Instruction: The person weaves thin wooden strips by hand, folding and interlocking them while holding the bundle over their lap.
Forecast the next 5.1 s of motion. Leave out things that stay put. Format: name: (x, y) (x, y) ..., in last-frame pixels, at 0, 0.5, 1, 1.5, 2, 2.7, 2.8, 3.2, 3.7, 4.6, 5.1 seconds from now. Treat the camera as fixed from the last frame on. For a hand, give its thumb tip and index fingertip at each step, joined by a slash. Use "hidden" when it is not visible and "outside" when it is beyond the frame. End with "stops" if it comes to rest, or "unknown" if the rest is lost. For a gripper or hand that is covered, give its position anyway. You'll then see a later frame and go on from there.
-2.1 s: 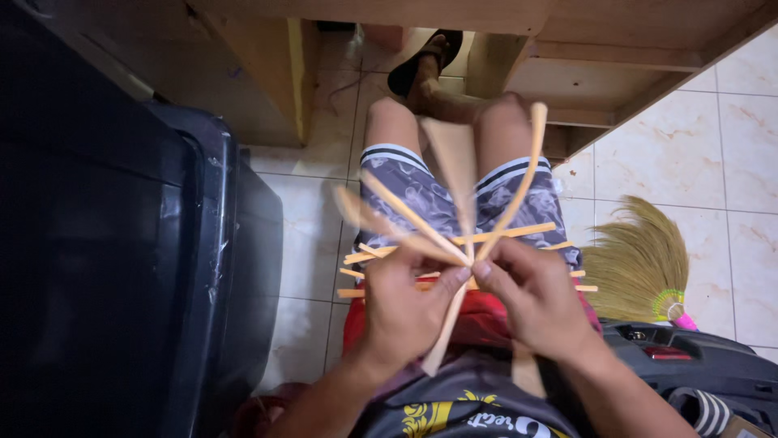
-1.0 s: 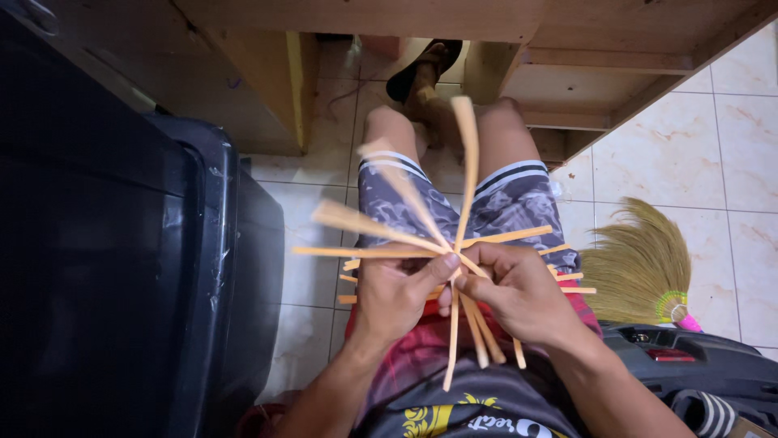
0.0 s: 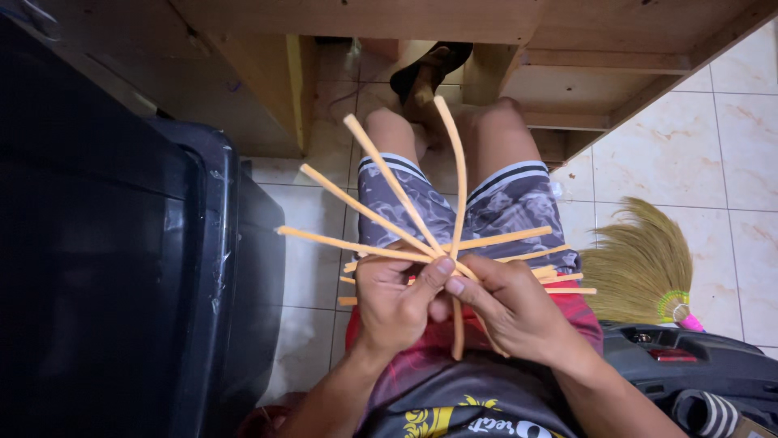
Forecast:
bundle of orange strips: (447, 260) (435, 271) (437, 274) (422, 268) (431, 262) (425, 257) (432, 271) (459, 281) (456, 267) (464, 294) (466, 288)
left hand: (449, 256)/(452, 272) (449, 257)/(444, 276) (447, 263)/(431, 296) (429, 262)/(411, 297) (445, 252)/(431, 276) (451, 279)/(456, 272) (449, 286)/(457, 272) (447, 279)/(436, 284) (453, 243)/(456, 252) (464, 263)/(465, 259) (459, 251)/(455, 255)
right hand: (448, 281)/(441, 301) (455, 290)/(456, 324) (462, 299)/(468, 344) (504, 294)/(473, 269) (448, 283)/(471, 317) (464, 293)/(461, 301) (466, 295)/(476, 305) (479, 286)/(509, 300) (449, 279)/(466, 308) (451, 281)/(434, 274) (447, 291)/(433, 275)

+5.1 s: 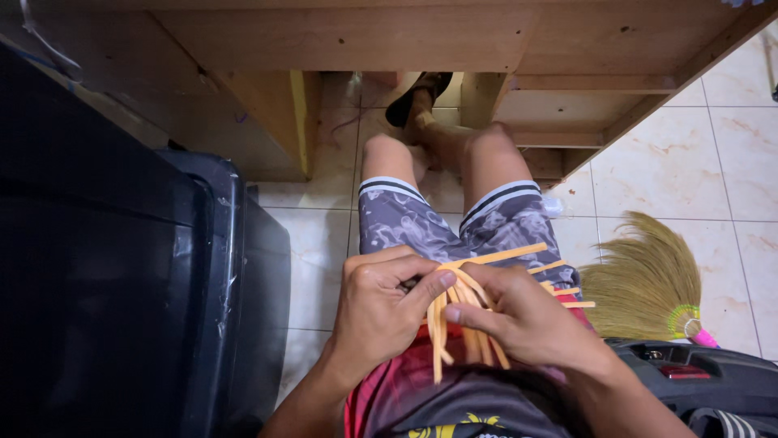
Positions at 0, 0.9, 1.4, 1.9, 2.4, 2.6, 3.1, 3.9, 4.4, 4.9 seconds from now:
bundle of orange strips: (461, 307) (461, 301) (438, 286) (430, 276) (424, 278) (426, 280) (440, 290) (472, 311) (476, 322) (472, 310)
left hand: (452, 271)/(449, 275) (445, 263)/(443, 266) (401, 245)/(403, 250) (381, 236)/(390, 240) (367, 234)/(377, 242) (371, 234)/(378, 244) (409, 244)/(401, 250) (480, 327)/(484, 312) (480, 333)/(477, 309) (462, 317)/(459, 310)
right hand: (443, 310)/(431, 295) (440, 319)/(436, 322) (455, 322)/(485, 353) (467, 311)/(490, 339) (478, 317)/(480, 350) (479, 323)/(485, 350) (475, 333)/(479, 360) (488, 320)/(508, 348) (488, 327)/(514, 346) (525, 292)/(504, 298)

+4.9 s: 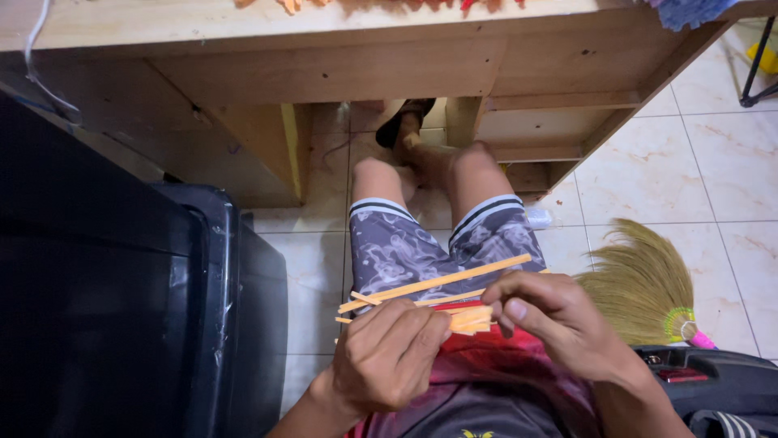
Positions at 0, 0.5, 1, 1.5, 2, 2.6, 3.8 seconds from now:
bundle of orange strips: (455, 321) (467, 345) (468, 321) (463, 305) (459, 316) (465, 321) (457, 306)
left hand: (445, 329)/(444, 322) (453, 344)/(454, 345) (446, 330)/(450, 328) (439, 306)/(444, 317) (443, 294)/(442, 312) (456, 340)/(457, 329) (442, 310)/(449, 309)
right hand: (508, 302)/(490, 309) (499, 321)/(495, 330) (485, 346)/(482, 345) (465, 319)/(459, 319) (465, 285)/(462, 275) (500, 338)/(502, 299) (476, 330)/(457, 317)

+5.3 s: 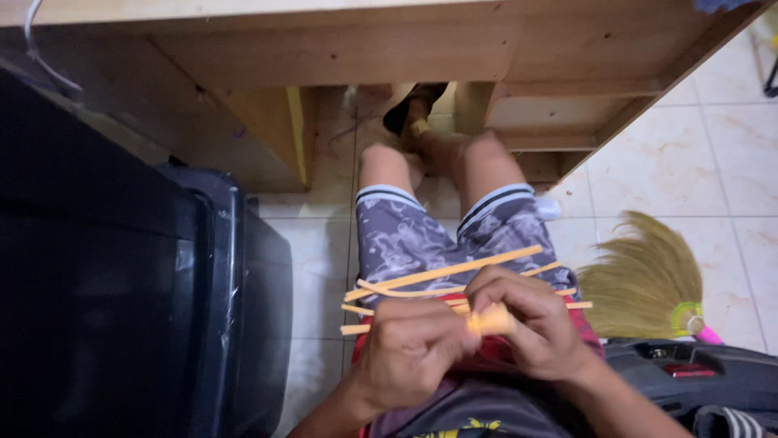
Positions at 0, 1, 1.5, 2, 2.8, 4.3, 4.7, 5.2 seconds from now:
bundle of orange strips: (477, 322) (461, 314) (465, 311) (474, 326) (476, 316) (487, 278) (486, 281) (489, 290)
left hand: (475, 329)/(463, 351) (463, 319)/(452, 349) (465, 316)/(476, 299) (476, 335)/(479, 331) (474, 319)/(474, 316) (469, 323)/(474, 340) (473, 320)/(478, 350) (478, 329)/(481, 362)
right hand: (492, 314)/(480, 320) (476, 310)/(466, 302) (500, 298)/(490, 291) (496, 317)/(492, 316) (483, 303)/(490, 300) (455, 300)/(429, 297) (476, 254)/(454, 270) (499, 227)/(469, 253)

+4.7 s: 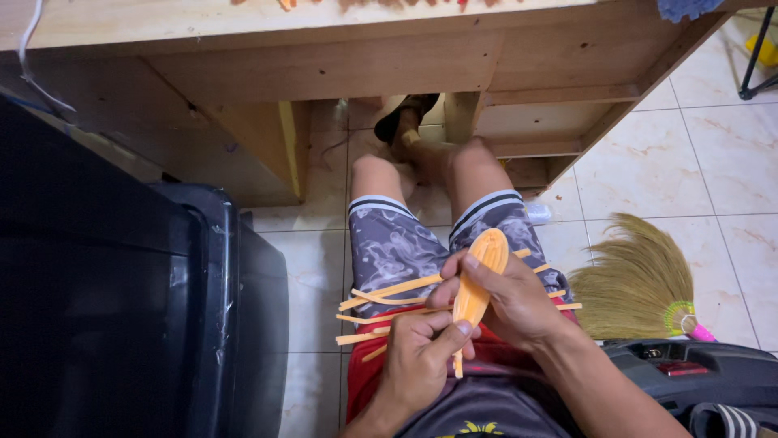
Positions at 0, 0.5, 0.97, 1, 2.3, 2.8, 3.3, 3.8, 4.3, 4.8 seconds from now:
bundle of orange strips: (478, 285) (481, 293) (476, 281) (476, 282) (463, 309) (472, 316) (463, 310) (432, 286) (426, 292) (440, 304)
left hand: (466, 323)/(473, 353) (471, 331)/(475, 364) (463, 322)/(468, 350) (463, 322)/(468, 351) (459, 286)/(481, 303) (480, 297)/(492, 319) (473, 292)/(485, 302) (458, 286)/(456, 265) (425, 259)/(452, 281) (426, 276)/(424, 277)
right hand: (467, 258)/(446, 274) (488, 231)/(460, 257) (451, 283)/(434, 282) (455, 275)/(438, 277) (483, 270)/(445, 271) (489, 286)/(456, 282) (474, 261)/(443, 273) (448, 297)/(448, 329) (449, 317)/(454, 344) (449, 320)/(455, 355)

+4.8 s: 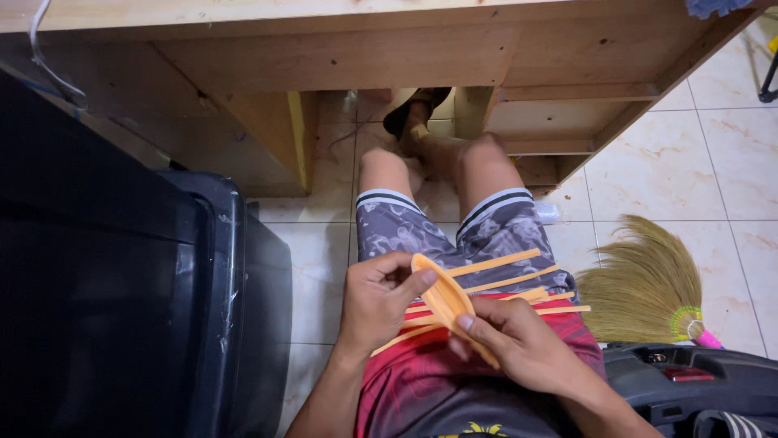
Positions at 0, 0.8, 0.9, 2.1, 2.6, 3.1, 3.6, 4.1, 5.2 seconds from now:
bundle of orange strips: (447, 301) (465, 330) (465, 331) (449, 307) (449, 311) (430, 288) (428, 283) (458, 316) (455, 313)
left hand: (434, 271)/(432, 272) (449, 286)/(450, 291) (449, 288)/(452, 293) (439, 281)/(436, 295) (456, 295)/(452, 311) (446, 292)/(445, 280) (456, 290)/(459, 294) (442, 284)/(450, 279) (452, 292)/(446, 301)
right hand: (457, 317)/(460, 352) (460, 307)/(457, 301) (461, 308)/(457, 305) (468, 320)/(466, 296) (467, 314)/(470, 318) (470, 317)/(473, 307) (468, 312)/(469, 311) (464, 310)/(459, 292) (466, 315)/(474, 300)

